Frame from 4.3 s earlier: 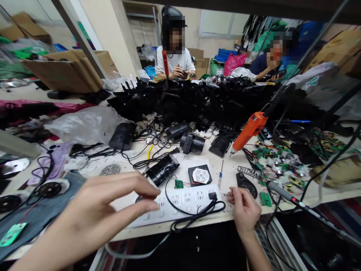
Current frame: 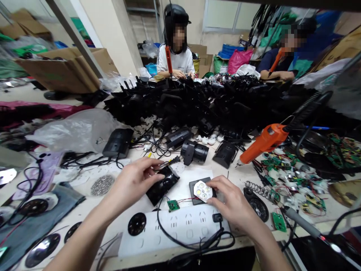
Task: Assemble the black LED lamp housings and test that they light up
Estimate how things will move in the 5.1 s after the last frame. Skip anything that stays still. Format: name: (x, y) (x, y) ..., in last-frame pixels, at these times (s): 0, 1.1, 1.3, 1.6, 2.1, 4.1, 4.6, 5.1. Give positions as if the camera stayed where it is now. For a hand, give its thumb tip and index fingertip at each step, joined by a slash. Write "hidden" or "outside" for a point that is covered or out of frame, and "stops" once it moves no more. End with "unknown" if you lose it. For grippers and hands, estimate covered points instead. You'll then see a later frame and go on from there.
orange electric screwdriver: (263, 143) (263, 143) (263, 143) (264, 142) (261, 161) (253, 152) (259, 142) (274, 139)
small green circuit board wired to LED module: (173, 205) (172, 204) (174, 207) (176, 215) (174, 213) hidden hidden (171, 210)
left hand: (166, 174)/(164, 164) (176, 213)/(172, 203) (175, 216)/(172, 205) (176, 225)/(174, 212) (174, 223)/(174, 209) unknown
right hand: (211, 196)/(206, 186) (248, 182)/(248, 180) (259, 173)/(282, 162) (251, 148)/(271, 139) (235, 158)/(245, 158) (244, 166)/(245, 150) (270, 161)/(297, 149) (266, 171)/(281, 158)

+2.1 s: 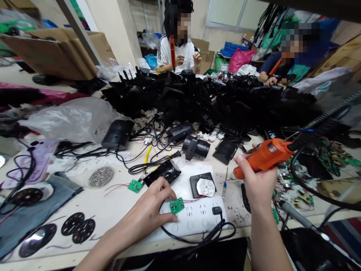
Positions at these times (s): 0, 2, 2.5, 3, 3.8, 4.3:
orange electric screwdriver: (264, 157) (256, 149) (261, 140) (277, 138) stops
right hand: (238, 154)/(248, 155) (247, 162)/(247, 147) (271, 159)/(296, 148) (268, 167)/(281, 156) (194, 168)/(195, 176) (192, 169)/(193, 178)

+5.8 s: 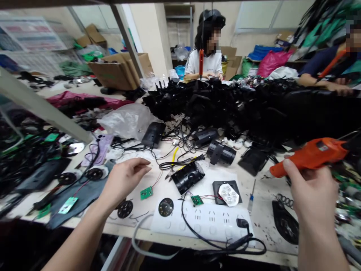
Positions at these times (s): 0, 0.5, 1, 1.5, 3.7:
orange electric screwdriver: (309, 157) (292, 163) (316, 184) (308, 188) hidden
black perforated disc cover: (166, 207) (165, 207) (169, 204) (184, 181) (229, 187)
left hand: (152, 168)/(150, 167) (162, 214)/(175, 201) (167, 209)/(174, 200) (180, 187)/(183, 172) (223, 181)/(230, 185)
right hand: (283, 159)/(298, 154) (263, 162)/(280, 150) (279, 173)/(292, 167) (275, 173)/(283, 171) (322, 239)/(324, 216)

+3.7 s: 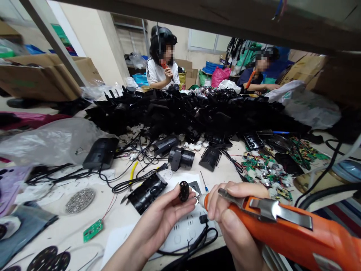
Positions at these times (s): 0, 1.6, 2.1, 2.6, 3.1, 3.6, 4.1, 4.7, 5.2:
orange electric screwdriver: (288, 230) (268, 216) (268, 217) (264, 215) (260, 212) (262, 213) (252, 195) (243, 180) (240, 173)
black perforated disc cover: (184, 191) (186, 197) (185, 197) (183, 198) (184, 199) (183, 199) (184, 199) (181, 191) (187, 195)
left hand: (181, 187)/(188, 188) (185, 191)/(193, 195) (186, 192)/(193, 195) (184, 194)/(190, 198) (184, 195)/(191, 198) (183, 195)/(190, 198) (184, 195)/(188, 200) (184, 198)/(184, 183) (191, 204)/(192, 188)
right hand: (228, 213)/(230, 194) (226, 208)/(230, 191) (214, 209)/(220, 193) (219, 207)/(221, 193) (216, 204)/(220, 191) (218, 207)/(222, 191) unknown

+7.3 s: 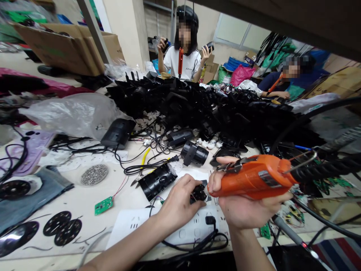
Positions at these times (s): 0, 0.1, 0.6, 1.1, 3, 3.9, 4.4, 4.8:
orange electric screwdriver: (255, 178) (252, 176) (249, 174) (242, 178) (243, 173) (261, 173) (264, 179) (258, 175)
right hand: (290, 187)/(221, 160) (285, 184)/(220, 160) (281, 180)/(219, 167) (277, 191)/(218, 170) (276, 182)/(229, 172) (301, 183)/(231, 162) (302, 190)/(232, 168) (294, 184)/(227, 165)

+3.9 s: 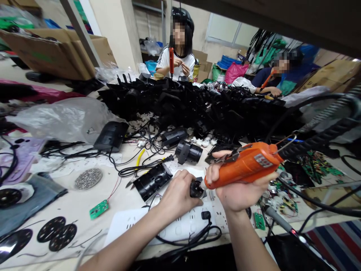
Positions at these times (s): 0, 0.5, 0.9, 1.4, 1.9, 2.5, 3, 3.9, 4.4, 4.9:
orange electric screwdriver: (245, 166) (247, 171) (242, 167) (235, 166) (236, 166) (228, 169) (232, 170) (238, 171) (246, 170) (238, 154)
round white LED module: (197, 191) (196, 193) (195, 190) (195, 190) (195, 190) hidden hidden (196, 189) (196, 190) (193, 184)
black perforated disc cover: (196, 188) (196, 191) (194, 188) (195, 189) (195, 189) (195, 189) (195, 188) (195, 187) (196, 188) (190, 182)
right hand: (281, 172)/(219, 157) (280, 178)/(218, 162) (273, 172)/(214, 160) (257, 172)/(214, 159) (259, 169)/(212, 161) (258, 183)/(210, 174) unknown

